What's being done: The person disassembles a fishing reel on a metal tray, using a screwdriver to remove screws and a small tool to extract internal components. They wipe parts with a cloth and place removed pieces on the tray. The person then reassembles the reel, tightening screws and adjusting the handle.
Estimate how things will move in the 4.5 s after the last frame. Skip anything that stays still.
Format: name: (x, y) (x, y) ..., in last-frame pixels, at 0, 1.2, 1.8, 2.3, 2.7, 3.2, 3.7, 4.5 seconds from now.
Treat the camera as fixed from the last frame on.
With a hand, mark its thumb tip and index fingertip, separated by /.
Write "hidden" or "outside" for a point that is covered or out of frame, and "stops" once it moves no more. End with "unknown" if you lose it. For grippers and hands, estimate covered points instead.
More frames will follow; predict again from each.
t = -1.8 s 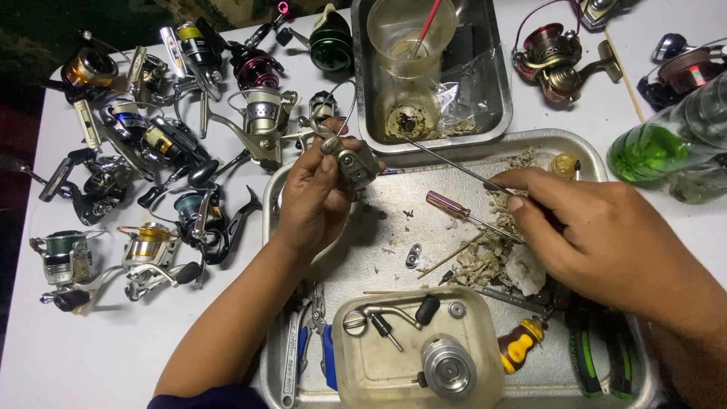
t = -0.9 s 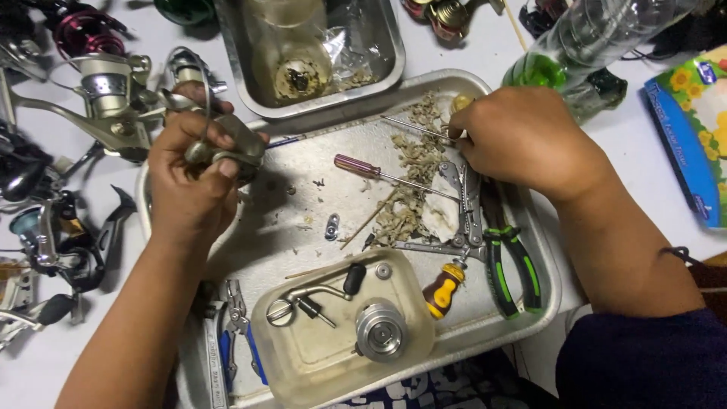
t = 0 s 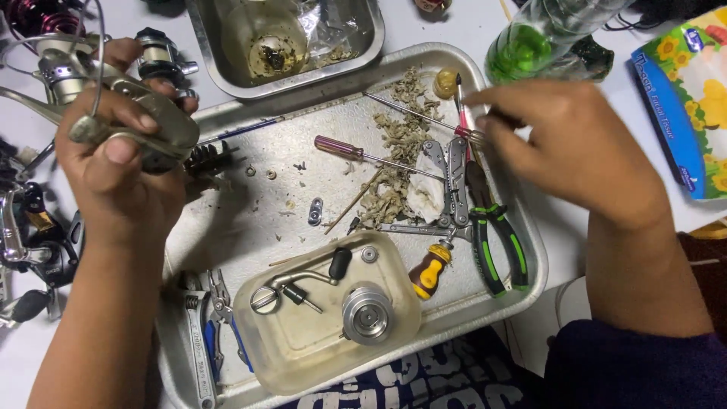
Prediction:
silver reel rotor with bail wire: (153, 123) (267, 200) (264, 202) (259, 200) (258, 199) (258, 199) (252, 203) (249, 204)
stubby yellow and brown screwdriver: (431, 270) (467, 231) (393, 252) (382, 258) (375, 259) (374, 261) (374, 268) (369, 271)
left hand: (133, 142)/(144, 128) (269, 204)/(288, 180) (293, 223)/(310, 199) (301, 223)/(308, 197) (299, 227)/(303, 198) (298, 225)/(298, 197) (291, 229)/(296, 202) (291, 232)/(296, 210)
right hand: (492, 114)/(465, 100) (430, 245)/(440, 207) (364, 267)/(362, 223) (359, 271)/(351, 219) (353, 268)/(346, 224) (349, 267)/(350, 233) (348, 268)/(348, 238) (346, 270)/(340, 242)

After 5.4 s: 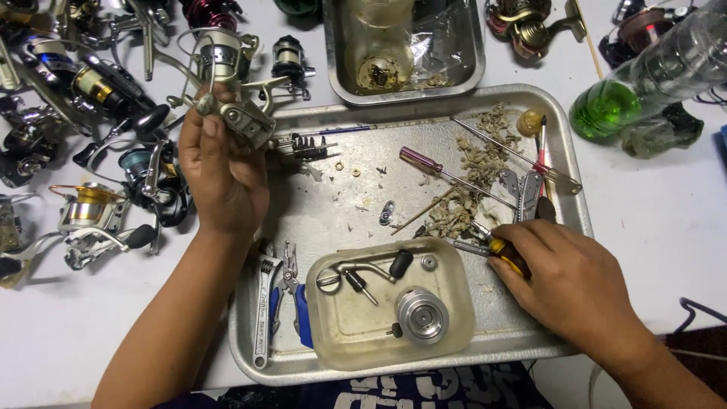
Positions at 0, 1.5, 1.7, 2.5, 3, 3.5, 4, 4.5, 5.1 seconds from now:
silver reel rotor with bail wire: (244, 122) (112, 174) (108, 182) (141, 183) (155, 183) (159, 182) (158, 184) (162, 179) (163, 179)
stubby yellow and brown screwdriver: (508, 254) (483, 295) stops
silver reel body with shaft: hidden (239, 182) (246, 222) (253, 221) stops
black screwdriver bit holder strip: (298, 148) (298, 148) (298, 148) (298, 148) (296, 148) (294, 155) (294, 145) (281, 144) (270, 143)
left hand: (212, 125)/(212, 91) (47, 185)/(77, 143) (34, 197)/(67, 149) (76, 194)/(109, 154) (93, 195)/(124, 154) (101, 194)/(130, 155) (99, 195)/(130, 152) (104, 187)/(134, 149) (114, 186)/(137, 152)
right hand: (493, 260)/(500, 232) (279, 200)/(260, 175) (288, 221)/(252, 210) (324, 134)/(324, 118) (312, 161)/(321, 139) (316, 167)/(319, 146) (307, 149)/(289, 127) (280, 155)/(287, 140) (296, 133)/(281, 147)

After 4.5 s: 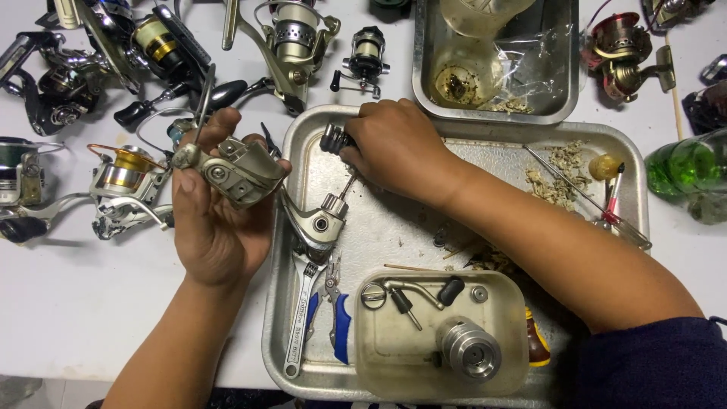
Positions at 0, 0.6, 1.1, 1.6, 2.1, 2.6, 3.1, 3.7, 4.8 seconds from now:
silver reel rotor with bail wire: (244, 172) (246, 171) (303, 113) (301, 113) (382, 143) (432, 168) (431, 172) (427, 174) (510, 157)
small dark screwdriver bit: hidden hidden hidden hidden (453, 116) (501, 192) (494, 199) (485, 193) hidden
left hand: (188, 174)/(217, 132) (200, 174)/(220, 135) (274, 90)/(298, 77) (268, 91)/(294, 81) (371, 143)/(378, 115) (456, 194)/(458, 160) (461, 205)/(459, 170) (459, 198)/(456, 172) (545, 189)/(548, 174)
right hand: (343, 154)/(351, 139) (364, 134)/(345, 146) (359, 149)/(331, 117) (334, 128)/(342, 122) (461, 120)/(448, 94) (505, 202)/(514, 188) (495, 212)/(509, 200) (486, 207)/(496, 198) (592, 258)/(630, 203)

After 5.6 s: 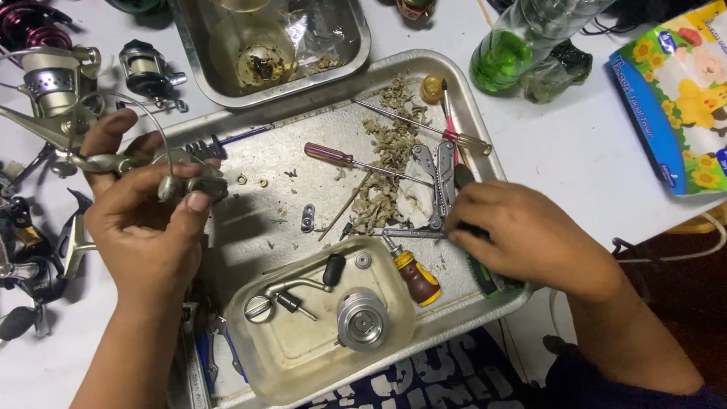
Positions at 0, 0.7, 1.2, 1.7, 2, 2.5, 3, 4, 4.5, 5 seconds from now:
silver reel rotor with bail wire: (176, 174) (184, 172) (182, 174) (181, 174) (180, 173) (181, 175) (182, 177) stops
silver folding multi-tool: (436, 182) (436, 185) (438, 184) (438, 209) (432, 199) (397, 204) (393, 214) (395, 202) (403, 208) (417, 196)
left hand: (199, 193)/(194, 170) (210, 194)/(205, 180) (211, 189)/(204, 179) (206, 190)/(202, 178) (205, 193)/(201, 176) (205, 194)/(201, 179) (206, 195)/(201, 180) (215, 197)/(209, 179) stops
right hand: (452, 236)/(448, 230) (443, 172)/(443, 139) (439, 172)/(449, 140) (446, 218)/(453, 176) (434, 221)/(444, 180) (406, 222)/(399, 188) (405, 218)/(391, 195) (363, 213)/(423, 192) (374, 218)/(414, 202) (393, 212)/(413, 231)

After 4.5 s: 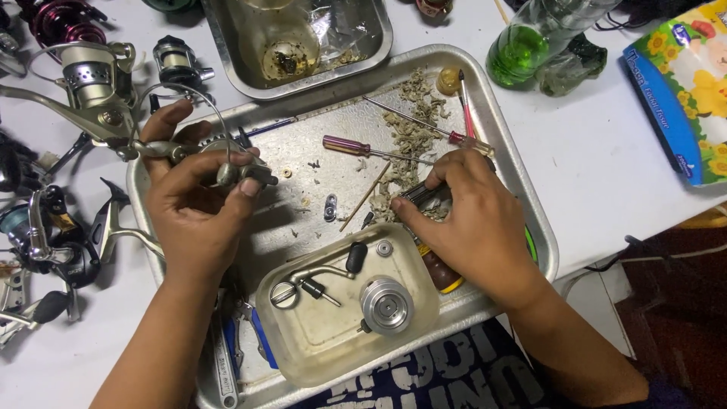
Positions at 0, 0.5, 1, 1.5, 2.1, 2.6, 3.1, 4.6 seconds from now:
silver folding multi-tool: (425, 195) (440, 183) (443, 178) (447, 183) (445, 180) (441, 179) (445, 181) (479, 181)
left hand: (250, 178)/(244, 162) (248, 174)/(242, 160) (246, 175)/(241, 162) (245, 174)/(238, 159) (238, 176)/(232, 164) stops
right hand: (397, 205)/(435, 190) (416, 199)/(436, 217) (417, 212)/(444, 186) (434, 230)/(453, 206) (436, 234)/(457, 209) (434, 234)/(450, 174) (428, 232)/(449, 185) (475, 224)/(505, 195)

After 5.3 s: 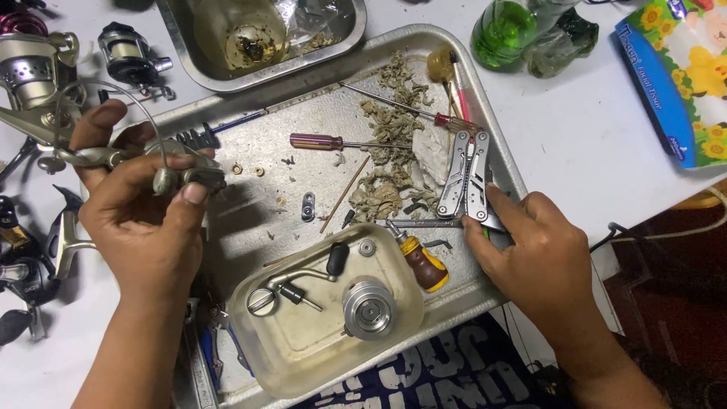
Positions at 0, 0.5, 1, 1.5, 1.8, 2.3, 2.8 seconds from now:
silver folding multi-tool: (466, 176) (464, 175) (463, 174) (467, 175) (472, 175) (494, 174) (498, 174)
right hand: (470, 221)/(490, 187) (462, 214)/(487, 193) (463, 213)/(482, 185) (474, 214)/(487, 194) (481, 215)/(493, 186) (525, 211)/(521, 183) (534, 207)/(518, 183)

